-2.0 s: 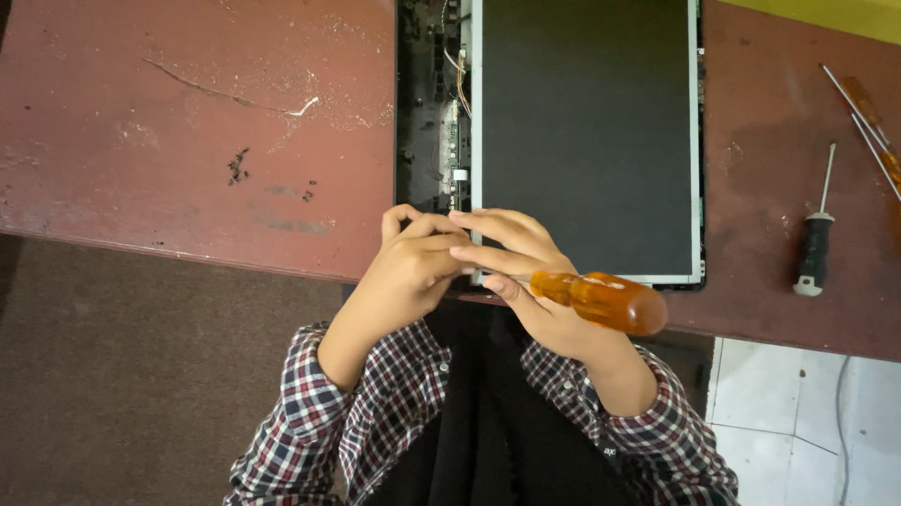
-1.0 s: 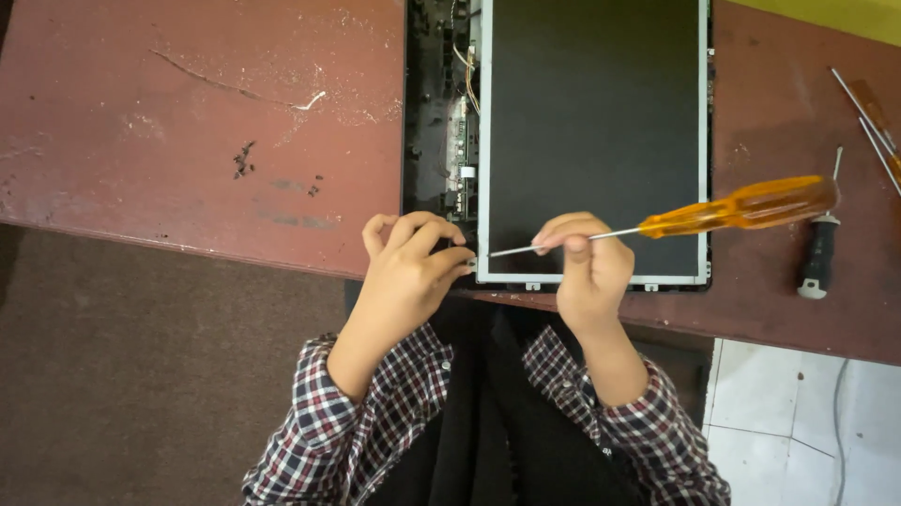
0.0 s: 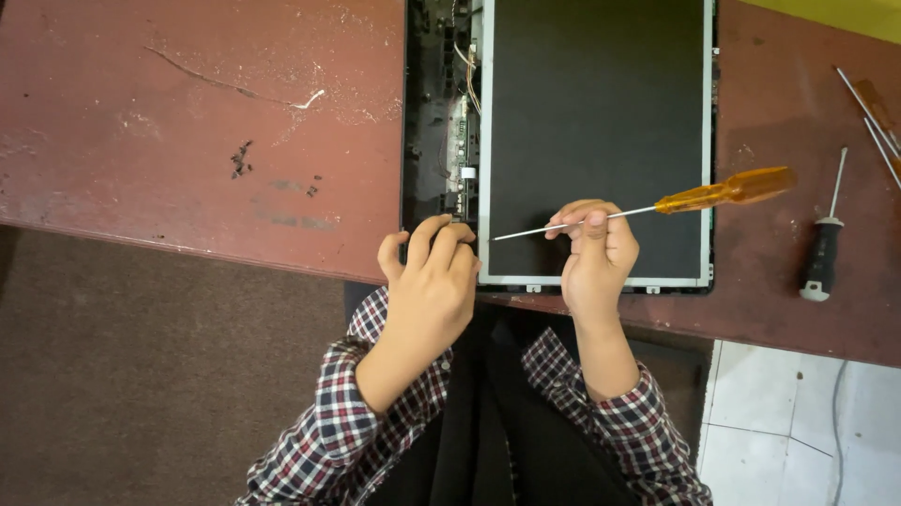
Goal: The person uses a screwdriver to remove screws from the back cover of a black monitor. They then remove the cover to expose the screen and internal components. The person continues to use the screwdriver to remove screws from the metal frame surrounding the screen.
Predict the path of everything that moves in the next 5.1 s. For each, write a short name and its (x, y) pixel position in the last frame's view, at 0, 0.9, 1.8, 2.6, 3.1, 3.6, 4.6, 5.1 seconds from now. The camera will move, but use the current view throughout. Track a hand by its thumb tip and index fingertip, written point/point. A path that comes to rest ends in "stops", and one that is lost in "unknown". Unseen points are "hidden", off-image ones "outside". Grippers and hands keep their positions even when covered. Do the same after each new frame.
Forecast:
long orange-handled screwdriver: (686, 201) (675, 206) (655, 193) (887, 356) (887, 349) (822, 329) (844, 312) (821, 322)
left hand: (476, 257)/(465, 271) (292, 194)/(284, 203) (252, 202)/(256, 182) (459, 270)/(469, 262) (531, 282)/(551, 279) (676, 296)/(692, 288) (685, 272)/(692, 270) (667, 293)/(677, 309)
right hand: (604, 210)/(570, 224) (594, 213)/(573, 226) (593, 206)/(573, 220) (800, 331)/(745, 324) (796, 331)/(739, 319) (718, 305)/(716, 300) (750, 297)/(737, 285) (758, 312)/(726, 299)

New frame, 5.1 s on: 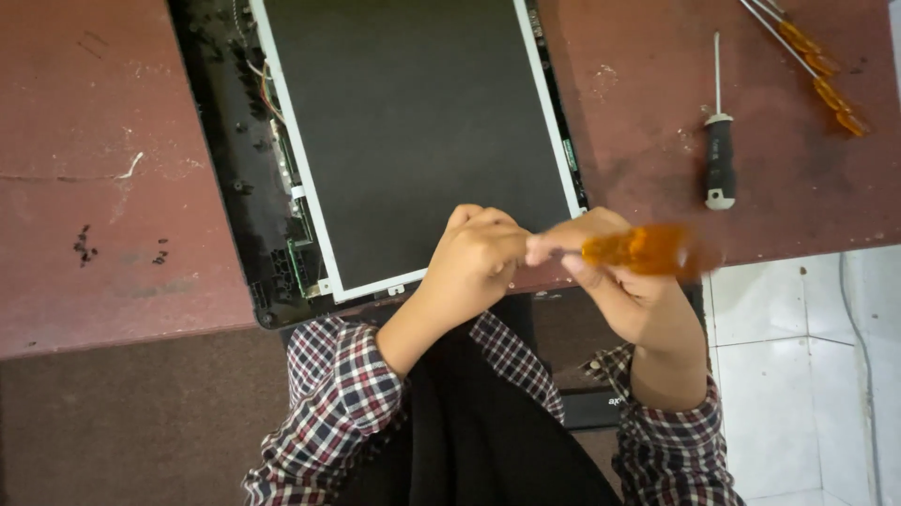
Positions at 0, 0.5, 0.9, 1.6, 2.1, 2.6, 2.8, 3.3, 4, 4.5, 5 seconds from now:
long orange-handled screwdriver: (626, 249) (685, 232) (700, 266) (720, 274) (735, 257) (731, 270) (723, 269) (726, 269) (701, 265) (702, 271) (723, 302)
left hand: (521, 251)/(531, 265) (464, 238)/(460, 198) (434, 241)/(420, 194) (443, 251)/(442, 210) (522, 255)/(519, 256) (521, 257)/(520, 253) (522, 256)/(520, 253) (467, 250)/(466, 222) (480, 253)/(480, 232) (520, 264)/(523, 253) (526, 254)/(522, 254)
right hand: (564, 256)/(533, 250) (560, 247)/(560, 230) (586, 260)/(563, 252) (602, 255)/(579, 241) (618, 250)/(607, 244) (614, 257)/(607, 250) (592, 261)/(599, 250) (598, 255)/(586, 257) (590, 255)/(569, 262) (584, 266)/(568, 259) (594, 277)/(577, 270)

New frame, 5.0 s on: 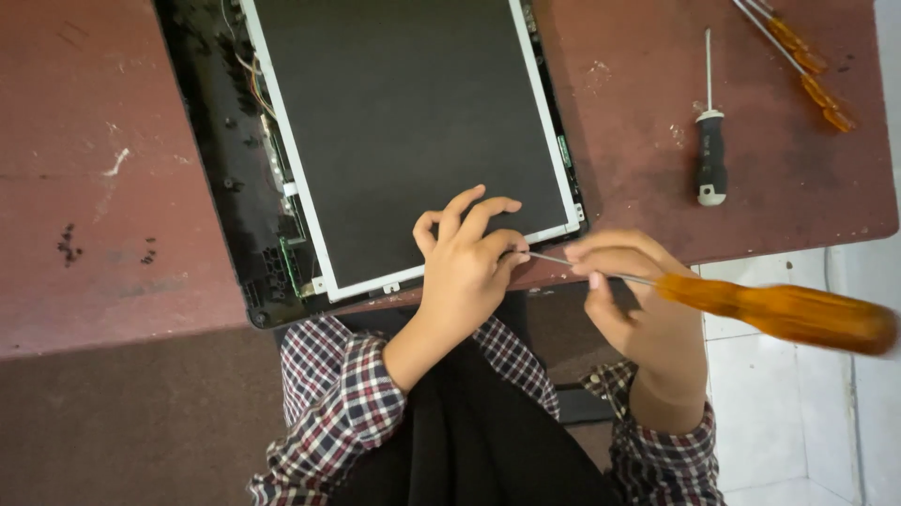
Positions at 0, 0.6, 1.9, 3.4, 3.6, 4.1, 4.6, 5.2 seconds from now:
long orange-handled screwdriver: (718, 297) (646, 216) (554, 216) (799, 252) (796, 252) (797, 257) (773, 189) (738, 185)
opened black monitor with metal screen frame: (370, 114) (370, 114) (370, 114) (370, 114) (370, 114) (370, 114) (370, 114) (371, 87)
left hand: (522, 251)/(518, 252) (204, 284)/(208, 278) (72, 287)/(79, 267) (489, 258)/(497, 232) (470, 250)/(497, 231) (475, 261)/(497, 233) (494, 266)/(503, 228) (555, 232)/(584, 175)
right hand: (590, 274)/(574, 267) (563, 191)/(559, 190) (502, 182)/(504, 170) (709, 228)/(667, 220) (707, 228)/(667, 220) (707, 231)/(663, 222) (679, 183)/(649, 191) (655, 194)/(637, 202)

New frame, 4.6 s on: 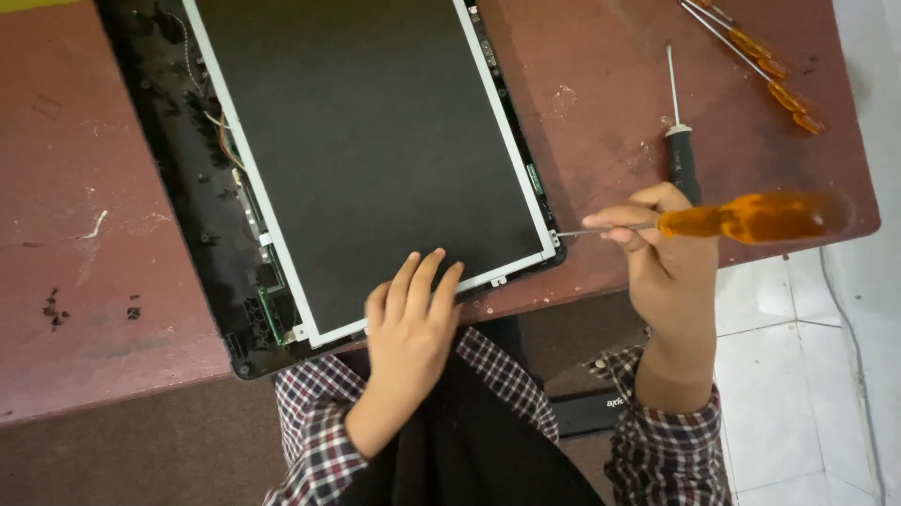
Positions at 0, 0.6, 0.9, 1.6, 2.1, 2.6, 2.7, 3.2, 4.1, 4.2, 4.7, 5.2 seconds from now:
long orange-handled screwdriver: (711, 221) (676, 219) (637, 300) (504, 384) (370, 349) (253, 341) (257, 337) (223, 352) (183, 376) (169, 382) (190, 415) (190, 324)
opened black monitor with metal screen frame: (335, 138) (328, 131) (332, 132) (326, 149) (314, 146) (310, 132) (308, 129) (311, 113) stops
left hand: (459, 300)/(462, 265) (520, 259)/(540, 205) (482, 318)/(498, 285) (402, 377)/(387, 356) (327, 372)/(249, 339) (262, 362)/(224, 323) (248, 350)/(212, 321) (207, 359)/(211, 330) (192, 357)/(203, 347) (196, 356)/(208, 353) (221, 354)/(225, 346) (215, 345)/(217, 340)
right hand: (620, 219)/(596, 223) (599, 230)/(583, 237) (558, 306)/(547, 317) (435, 383)/(426, 391) (295, 397)/(301, 385) (222, 360)/(179, 336) (219, 351)/(187, 345) (218, 363)/(170, 393) (175, 375)/(128, 336) (157, 379)/(120, 353) (94, 440)/(98, 351) (158, 369)/(134, 353)

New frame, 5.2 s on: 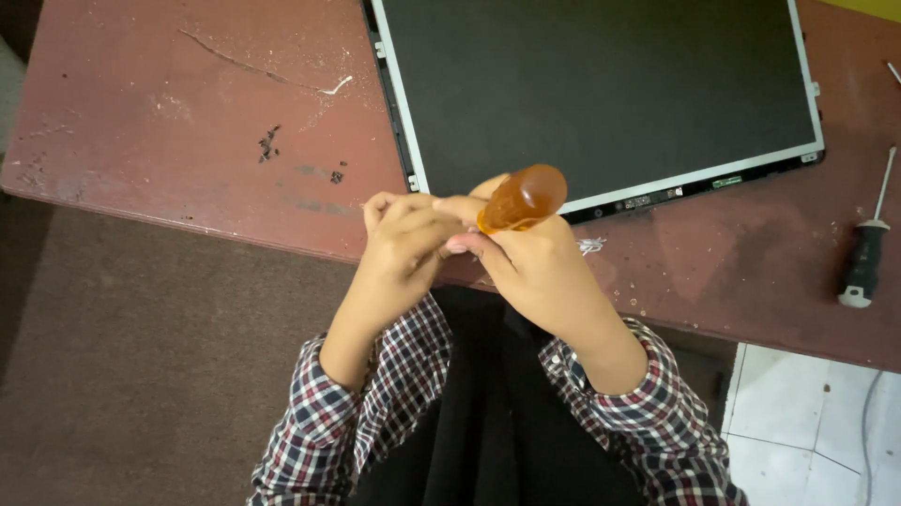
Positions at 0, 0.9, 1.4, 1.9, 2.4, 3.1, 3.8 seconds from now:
long orange-handled screwdriver: (510, 207) (580, 208) (619, 174) (613, 158) (605, 155) (665, 135) (811, 233)
left hand: (452, 238)/(465, 234) (441, 239)/(434, 219) (396, 210)/(389, 211) (329, 177)/(324, 168) (313, 184)/(311, 155) (337, 207)/(347, 180) (532, 356)/(558, 325)
right hand: (459, 235)/(442, 212) (505, 214)/(498, 207) (546, 183)/(543, 175) (574, 154)/(574, 150) (569, 154)/(570, 152) (633, 182)/(624, 176) (792, 255)/(770, 247)

